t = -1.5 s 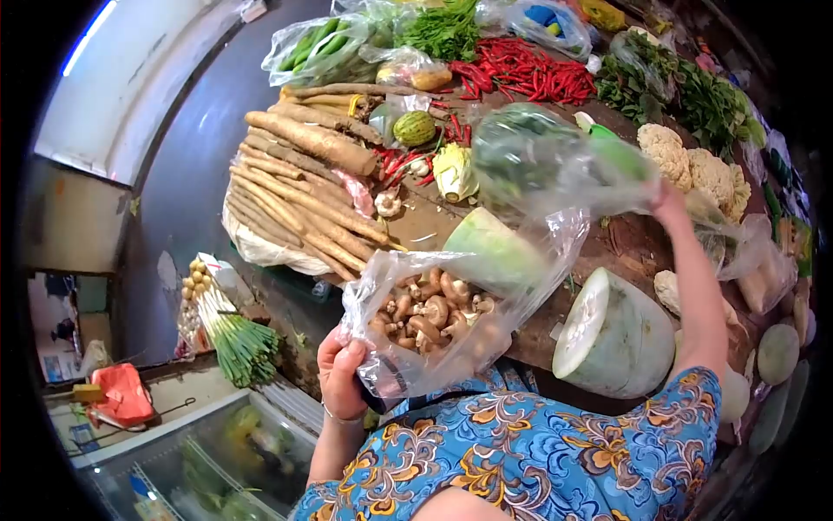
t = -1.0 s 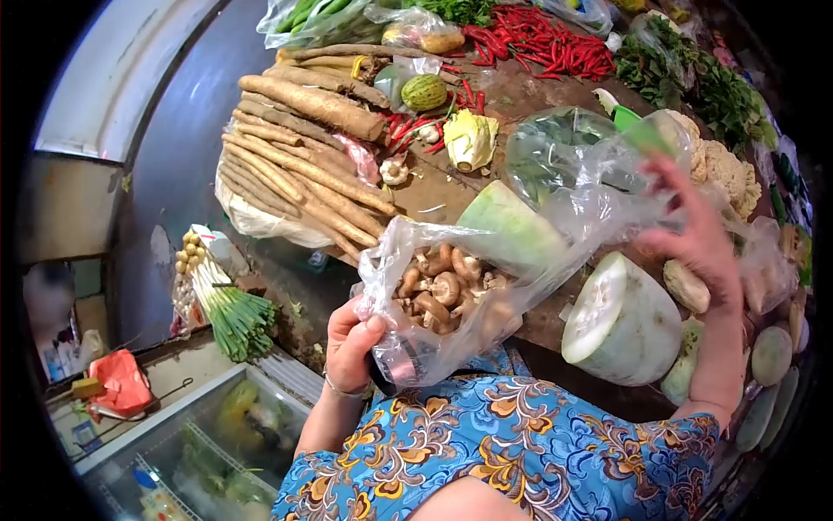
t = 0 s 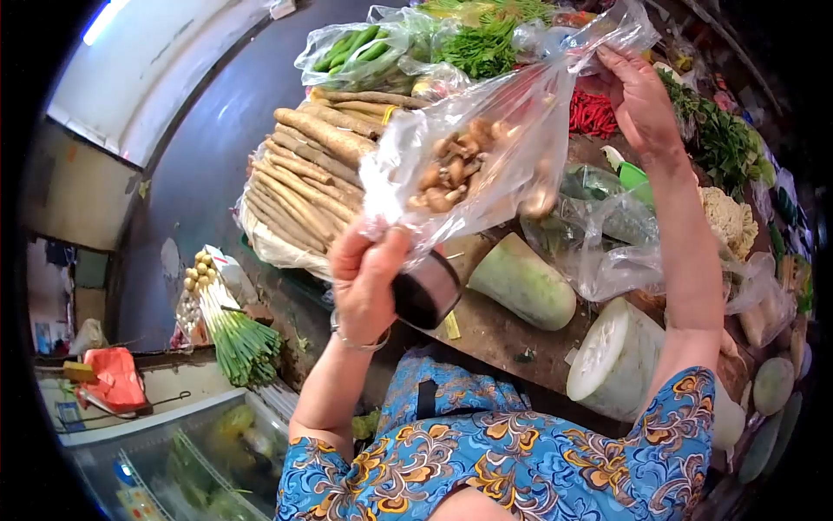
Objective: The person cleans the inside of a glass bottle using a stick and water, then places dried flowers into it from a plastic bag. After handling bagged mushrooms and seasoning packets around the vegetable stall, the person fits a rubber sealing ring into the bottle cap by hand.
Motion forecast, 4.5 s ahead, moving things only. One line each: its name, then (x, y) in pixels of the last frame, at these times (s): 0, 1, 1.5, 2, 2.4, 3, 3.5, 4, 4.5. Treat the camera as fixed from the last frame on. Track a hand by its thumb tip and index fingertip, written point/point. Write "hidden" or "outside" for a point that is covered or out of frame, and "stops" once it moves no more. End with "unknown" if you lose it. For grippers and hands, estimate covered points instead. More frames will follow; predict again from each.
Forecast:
clear bag of mushrooms: (475, 163) (501, 152) (512, 172) (509, 163) (497, 171) (502, 179) (500, 180) (504, 184) (501, 188)
black and steel bottle cap: (424, 289) (468, 237) (440, 214) (440, 219) (439, 224) (449, 243) (459, 252) (457, 255) (411, 311)
left hand: (395, 239)/(399, 221) (490, 209)/(497, 191) (443, 188)/(429, 190) (476, 200)/(475, 176) (445, 203)/(431, 190) (458, 214)/(453, 210) (460, 222)/(449, 217) (460, 228)/(450, 220) (399, 276)/(416, 271)
right hand: (605, 52)/(588, 47) (536, 176)/(536, 166) (574, 144)/(567, 147) (532, 138)/(523, 127) (510, 115)/(511, 116) (567, 136)/(556, 137) (577, 161)/(572, 155) (568, 242)/(559, 234) (577, 231)/(567, 208)

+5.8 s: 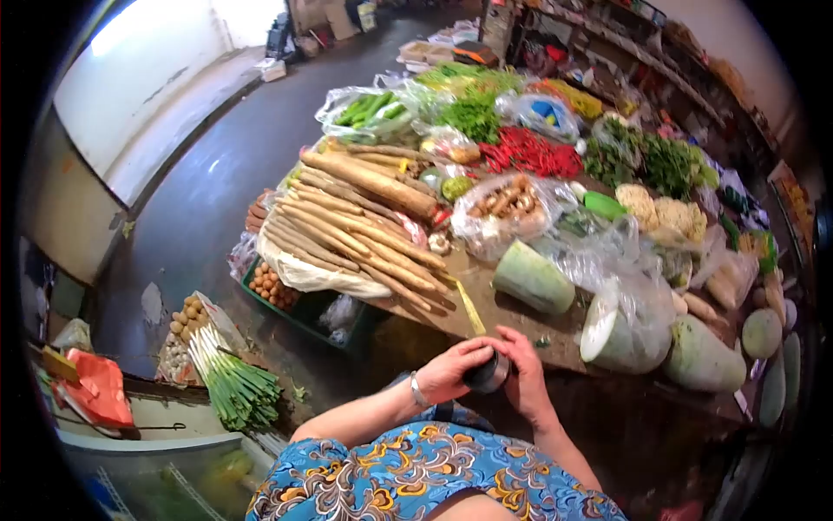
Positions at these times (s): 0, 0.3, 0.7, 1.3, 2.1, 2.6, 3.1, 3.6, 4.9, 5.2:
black and steel bottle cap: (485, 370) (511, 380) (501, 381) (496, 394) (483, 400) (486, 397) (488, 398) (488, 395) (508, 408) (545, 429)
pale rubber sealing ring: hidden (545, 362) (549, 374) (504, 394) (483, 399) (485, 396) (486, 396) (488, 394) (508, 405) (546, 426)
left hand: (490, 350)/(503, 350) (512, 357)/(525, 361) (497, 364)/(513, 361) (487, 372)/(507, 371) (478, 405)/(502, 381) (474, 401)/(501, 379) (477, 398)/(503, 376) (476, 391)/(502, 376) (504, 402)/(514, 396) (537, 423)/(549, 417)
right hand: (497, 363)/(495, 340) (557, 366)/(554, 361) (566, 372)/(561, 369) (521, 395)/(524, 393) (503, 400)/(512, 394) (503, 405)/(515, 388) (490, 413)/(503, 392) (503, 405)/(522, 382) (511, 424)/(524, 406) (545, 447)/(562, 430)

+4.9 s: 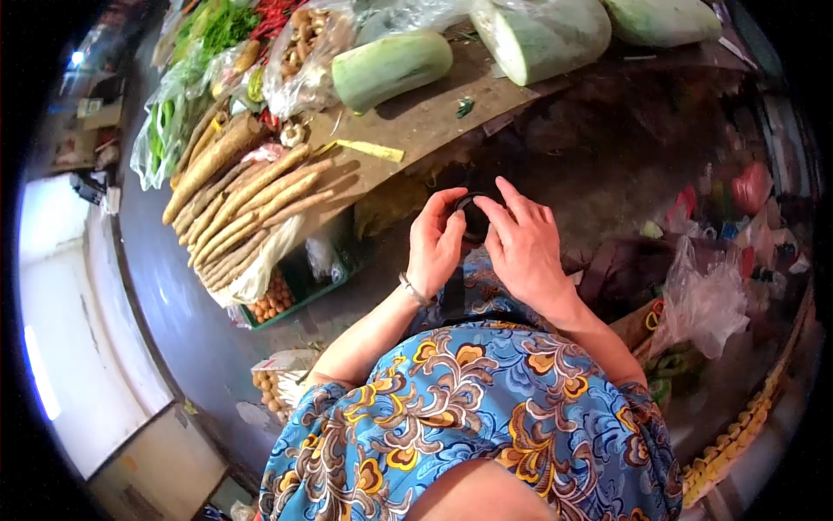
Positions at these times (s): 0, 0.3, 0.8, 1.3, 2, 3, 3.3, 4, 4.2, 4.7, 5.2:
black and steel bottle cap: (472, 216) (540, 200) (621, 205) (635, 207) (635, 227) (708, 270) (718, 265) (750, 199) (759, 183) (770, 219) (775, 235)
pale rubber sealing ring: (470, 212) (538, 196) hidden hidden (635, 227) (708, 269) (718, 265) (750, 199) (759, 183) (770, 219) (775, 235)
large empty clear plastic bag: (703, 297) (703, 297) (703, 297) (703, 297) (703, 297) (703, 297) (703, 297) (718, 294) (706, 280) (710, 284) (718, 289)
left hand: (463, 214)/(468, 196) (526, 200)/(534, 181) (609, 207)/(624, 184) (624, 204)/(639, 188) (632, 217)/(648, 214) (721, 248)/(709, 269) (728, 251)/(724, 268) (754, 189)/(751, 205) (763, 176)/(761, 190) (775, 218)/(770, 229) (779, 238)/(774, 246)
right hand: (495, 230)/(487, 199) (560, 220)/(561, 188) (634, 226)/(640, 201) (632, 224)/(648, 199) (640, 239)/(644, 224) (713, 283)/(719, 271) (728, 300)/(734, 293) (719, 313)/(726, 336) (706, 288)/(714, 297) (705, 299)/(704, 296) (710, 320)/(709, 320)

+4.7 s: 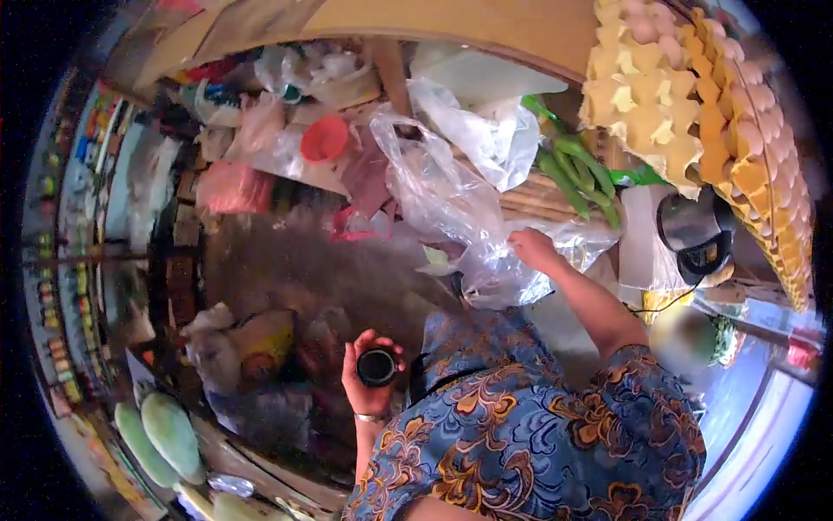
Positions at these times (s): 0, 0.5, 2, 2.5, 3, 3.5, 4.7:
black and steel bottle cap: (376, 367) (370, 332) (341, 328) (351, 338) (348, 331) (359, 318) (305, 304)
pale rubber sealing ring: (376, 367) (370, 332) (341, 328) (351, 338) (348, 331) (359, 318) hidden
large empty clear plastic bag: (469, 221) (467, 216) (481, 210) (456, 183) stops
green and beige pouch of dried flowers: (536, 108) (536, 108) (536, 108) (536, 108) (552, 118) hidden (257, 276)
left hand: (344, 345)/(370, 333) (343, 304)/(370, 297) (313, 302)/(337, 302) (323, 319)/(346, 313) (321, 312)/(344, 308) (336, 296)/(356, 292) (292, 273)/(315, 279)
right hand: (519, 247)/(510, 241) (523, 201)/(518, 195) (552, 206)/(549, 201) (545, 120)/(551, 114) (556, 131)/(557, 129) (595, 125)/(596, 125) (319, 255)/(317, 252)

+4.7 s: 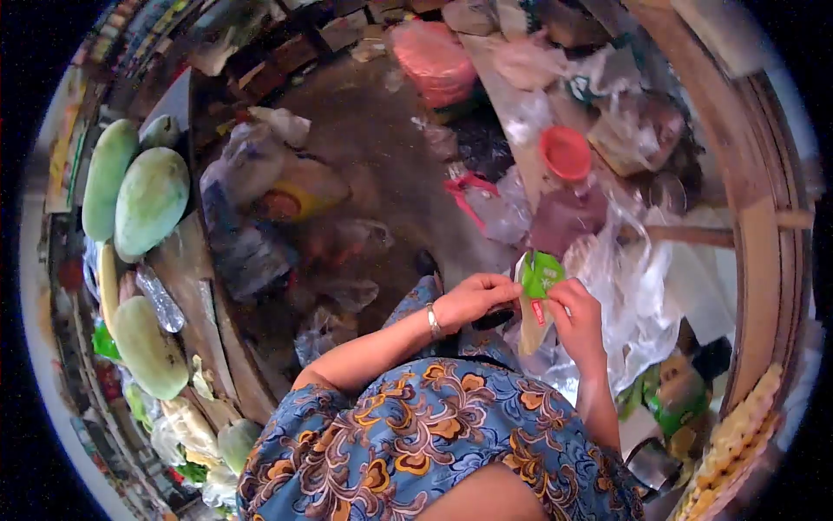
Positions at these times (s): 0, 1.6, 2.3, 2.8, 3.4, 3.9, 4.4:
black and steel bottle cap: (492, 314) (338, 45) (273, 0) (256, 1) (214, 28) (203, 29) (188, 52)
green and beige pouch of dried flowers: (536, 293) (328, 4) outside outside (209, 18) (198, 30) (179, 49)
left hand: (520, 287)/(519, 303) (343, 32)/(351, 36) outside outside/(246, 8) (207, 26)/(212, 33) (197, 29)/(194, 38) (182, 54)/(182, 63)
right hand: (552, 303)/(551, 296) (375, 19)/(362, 10) (335, 9)/(334, 10) outside (231, 2)/(228, 9) (212, 31)/(212, 39) (193, 46)/(192, 51)

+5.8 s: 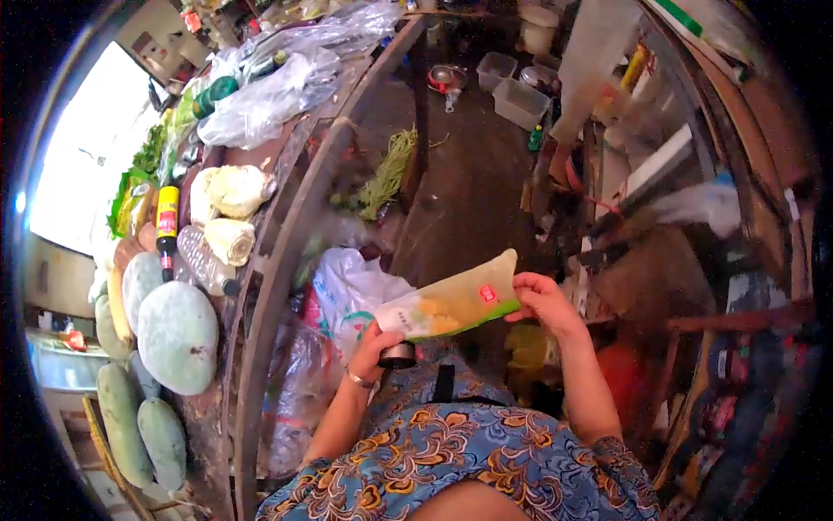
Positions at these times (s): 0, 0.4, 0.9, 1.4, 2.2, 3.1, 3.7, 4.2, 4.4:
black and steel bottle cap: (397, 354) (410, 235) (426, 135) (464, 69) (447, 15) (434, 1) (404, 0) (342, 1) (328, 3)
green and beige pouch of dried flowers: (450, 302) (455, 191) (463, 109) (486, 53) (455, 6) outside outside outside outside
left hand: (401, 336)/(409, 312) (414, 216)/(420, 205) (429, 120)/(432, 118) (464, 60)/(462, 61) (447, 12)/(450, 13) outside/(429, 1) outside outside/(343, 1) (321, 2)/(328, 4)
right hand: (515, 291)/(506, 286) (511, 185)/(502, 180) (504, 105)/(500, 105) (514, 49)/(509, 51) (484, 2)/outside outside outside outside outside

